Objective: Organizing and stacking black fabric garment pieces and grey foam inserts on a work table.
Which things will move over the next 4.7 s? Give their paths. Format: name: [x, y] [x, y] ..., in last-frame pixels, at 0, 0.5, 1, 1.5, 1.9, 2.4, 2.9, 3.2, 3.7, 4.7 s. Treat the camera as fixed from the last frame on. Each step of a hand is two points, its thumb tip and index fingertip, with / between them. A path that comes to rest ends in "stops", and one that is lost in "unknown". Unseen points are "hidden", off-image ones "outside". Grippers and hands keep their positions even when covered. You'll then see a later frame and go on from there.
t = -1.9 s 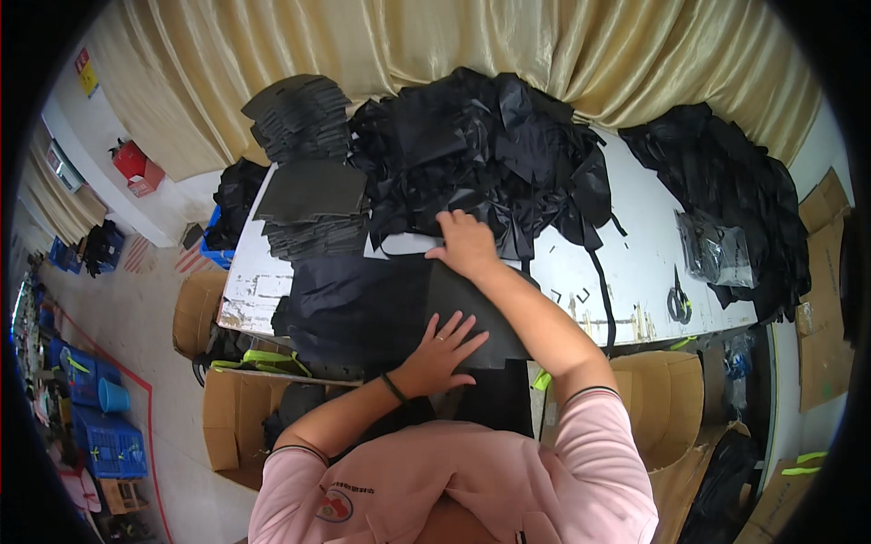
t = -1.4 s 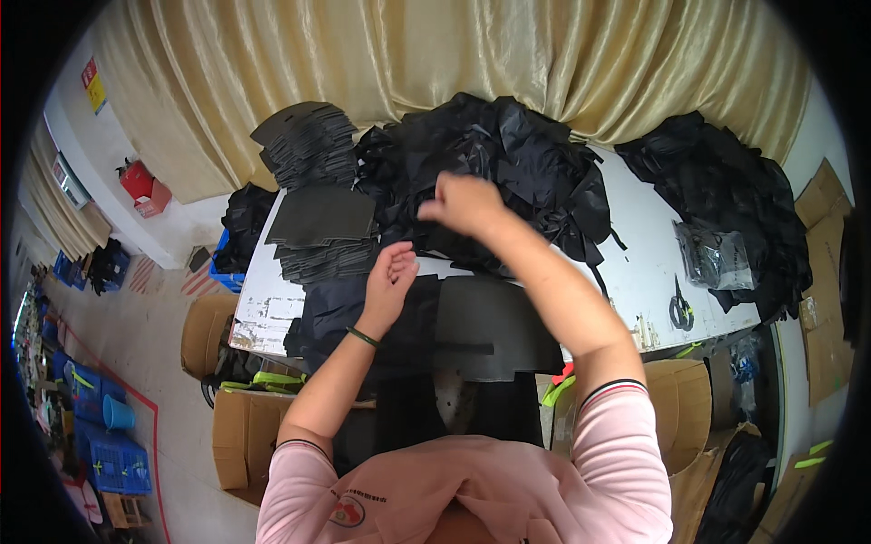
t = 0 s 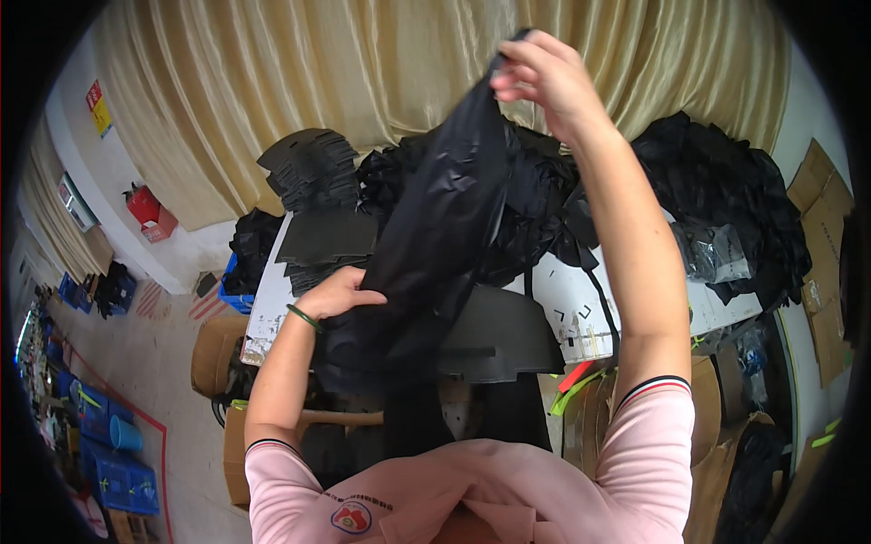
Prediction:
black fabric piece with strap: [435, 231] [441, 317] [426, 339] [391, 337] [397, 344] [405, 340] [403, 343] [422, 338] [435, 344] [388, 339]
grey slotted foam insert: [328, 235] [328, 235] [328, 235] [328, 235] [328, 235] [328, 229] [345, 209] [366, 217] [410, 242] [489, 328]
left hand: [384, 301]/[389, 290] [306, 336]/[317, 321] [316, 360]/[322, 342] [302, 319]/[321, 290] [318, 265]/[313, 230] [325, 265]/[320, 250] [333, 260]/[328, 236] [351, 270]/[353, 253] [339, 292]/[373, 264] [287, 344]/[281, 335]
right hand: [508, 48]/[511, 62] [565, 335]/[570, 342] [516, 376]/[515, 338] [441, 341]/[426, 295] [387, 306]/[379, 302] [390, 314]/[385, 311] [387, 289]/[386, 285] [395, 293]/[395, 290] [440, 311]/[415, 269] [536, 343]/[539, 333]

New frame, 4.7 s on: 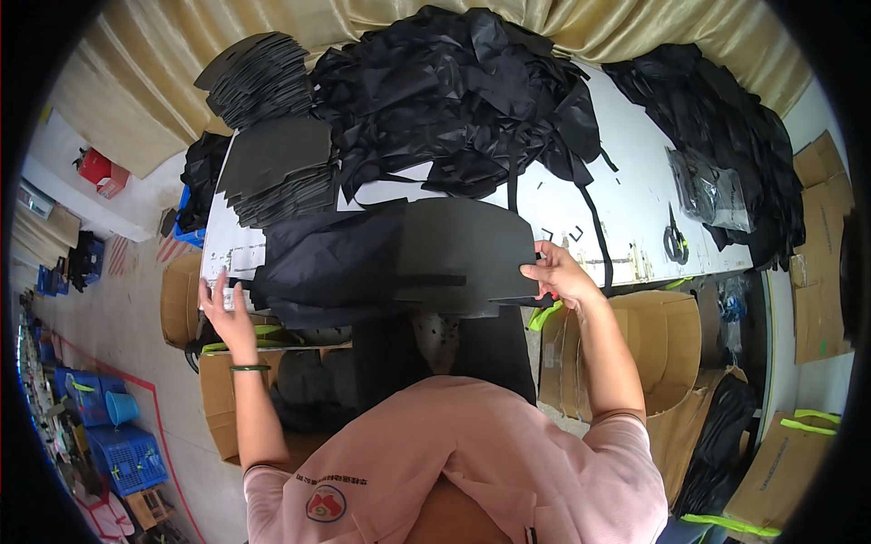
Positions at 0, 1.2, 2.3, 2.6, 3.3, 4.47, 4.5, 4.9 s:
black fabric piece with strap: [351, 261] [341, 290] stops
black fabric piece with strap: hidden hidden [404, 86] [405, 97] [415, 129] [436, 131] [437, 138] [406, 213]
left hand: [237, 288]/[231, 278] [462, 327]/[489, 345] [415, 258]/[416, 227] [380, 221]/[379, 202] [384, 111]/[394, 112] [322, 197]/[318, 190] [304, 199]/[298, 192] [237, 260]/[237, 243]
right hand: [521, 270]/[525, 257] [536, 268]/[539, 249] [408, 104]/[401, 103] [411, 118]/[407, 110] [496, 144]/[432, 109] outside outside [579, 162]/[572, 166]

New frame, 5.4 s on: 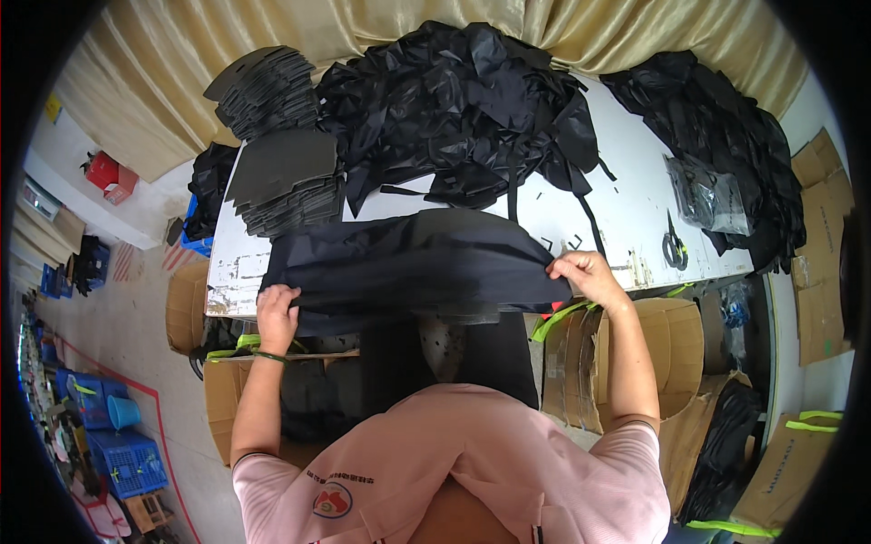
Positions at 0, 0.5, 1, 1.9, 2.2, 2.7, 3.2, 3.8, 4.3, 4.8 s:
black fabric piece with strap: [415, 265] [411, 249] [408, 268] [366, 278] [368, 270] [376, 279] [389, 292] [348, 273] [339, 277] [339, 277]
grey slotted foam insert: [284, 163] [284, 163] [284, 163] [284, 163] [284, 150] [390, 179] [370, 186] [470, 260] stops
left hand: [292, 308]/[296, 292] [261, 285]/[264, 266] [296, 311]/[305, 296] [285, 205]/[274, 172] [271, 187]/[272, 174] [320, 234]/[334, 198] [305, 272]/[296, 186] [234, 284]/[220, 272] [436, 289]/[472, 295] [445, 291]/[455, 282]
right hand: [556, 263]/[554, 276] [561, 235]/[558, 238] [482, 315]/[470, 267] [346, 234]/[337, 220] [351, 229]/[351, 231] [340, 216]/[339, 217] [438, 226]/[421, 206] [530, 280]/[534, 266] [540, 271]/[535, 259] [527, 288]/[533, 272]

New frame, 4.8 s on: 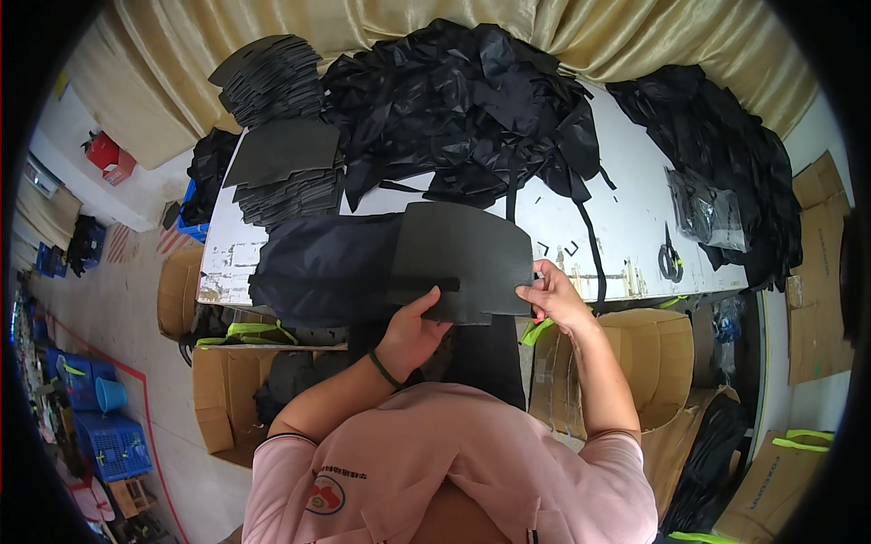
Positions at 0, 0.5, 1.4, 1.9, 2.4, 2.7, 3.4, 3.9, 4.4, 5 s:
black fabric piece with strap: hidden hidden [494, 116] [438, 130] [327, 143] [305, 137] [244, 159] [213, 161] [303, 228] [414, 202]
left hand: [436, 290]/[447, 282] [445, 349]/[460, 365] [449, 353]/[469, 303] [416, 243]/[400, 200] [313, 148]/[316, 128] [247, 128]/[273, 104] [137, 159]/[166, 124] [127, 179]/[147, 140] [255, 217]/[234, 170] [334, 247]/[341, 233]
right hand: [518, 291]/[525, 276] [526, 285]/[533, 271] [488, 138]/[498, 103] [425, 178]/[415, 169] [435, 215]/[439, 174] [377, 228]/[379, 163] [366, 239]/[367, 193] [318, 251]/[334, 223] [370, 187]/[359, 182] [473, 140]/[466, 135]

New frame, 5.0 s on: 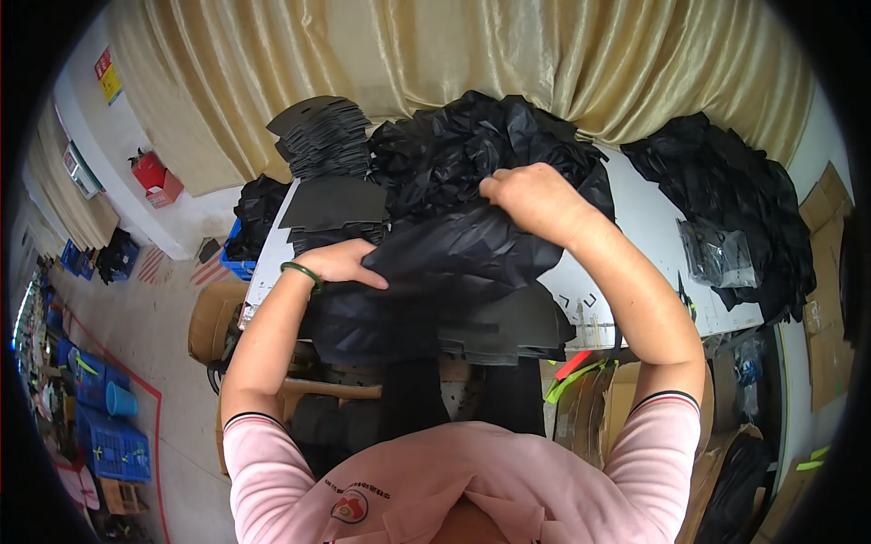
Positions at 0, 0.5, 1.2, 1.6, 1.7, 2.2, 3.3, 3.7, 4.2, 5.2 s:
black fabric piece with strap: [456, 252] [429, 281] [412, 303] [397, 307] [400, 309] [408, 311] [371, 314] [391, 309] stops
grey slotted foam insert: [335, 203] [335, 203] [335, 203] [335, 203] [333, 203] [408, 213] [489, 302] [494, 294] [492, 303] [502, 305]
left hand: [383, 288]/[389, 277] [291, 288]/[298, 275] [409, 340]/[418, 313] [334, 237]/[328, 215] [328, 239]/[323, 219] [373, 265]/[373, 236] [258, 293]/[252, 283] [460, 335]/[485, 344] [469, 331]/[479, 324] [476, 382]/[492, 342]
right hand: [505, 200]/[500, 196] [553, 289]/[540, 282] [427, 284]/[420, 270] [400, 279]/[395, 284] [399, 284]/[396, 288] [383, 258]/[386, 263] [532, 311]/[539, 301] [545, 300]/[546, 293] [537, 316]/[544, 303] [552, 295]/[556, 295]

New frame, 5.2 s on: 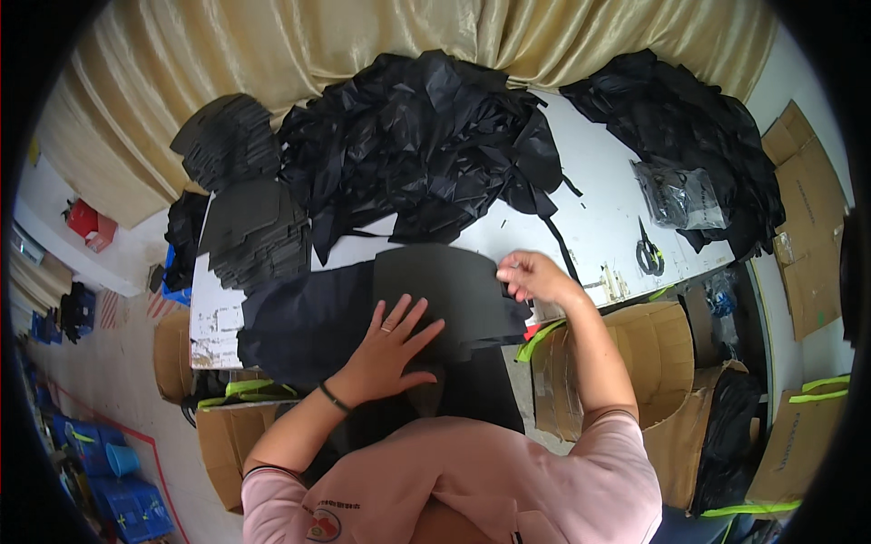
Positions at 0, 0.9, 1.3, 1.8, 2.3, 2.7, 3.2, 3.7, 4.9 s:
grey slotted foam insert: [442, 299] [457, 312] [468, 322] [468, 322] [468, 322] [468, 322] [468, 322] [468, 322] hidden
black fabric piece with strap: [524, 160] [422, 239] [427, 264] [512, 230] [386, 312] [389, 325] [383, 296] [323, 231] [339, 323]
left hand: [430, 387]/[439, 341] [309, 217]/[359, 215] [357, 272]/[367, 270] [390, 236]/[413, 257] [387, 293]/[401, 254] [346, 337]/[367, 298] [329, 305]/[343, 291] [212, 292]/[213, 278] [353, 374]/[355, 358]
right hand: [500, 272]/[504, 270] [339, 360]/[307, 339] [437, 182]/[428, 178] [488, 201]/[485, 185] [403, 284]/[378, 262] [394, 286]/[372, 282] [385, 225]/[371, 210] [469, 179]/[462, 177] [317, 304]/[308, 303]

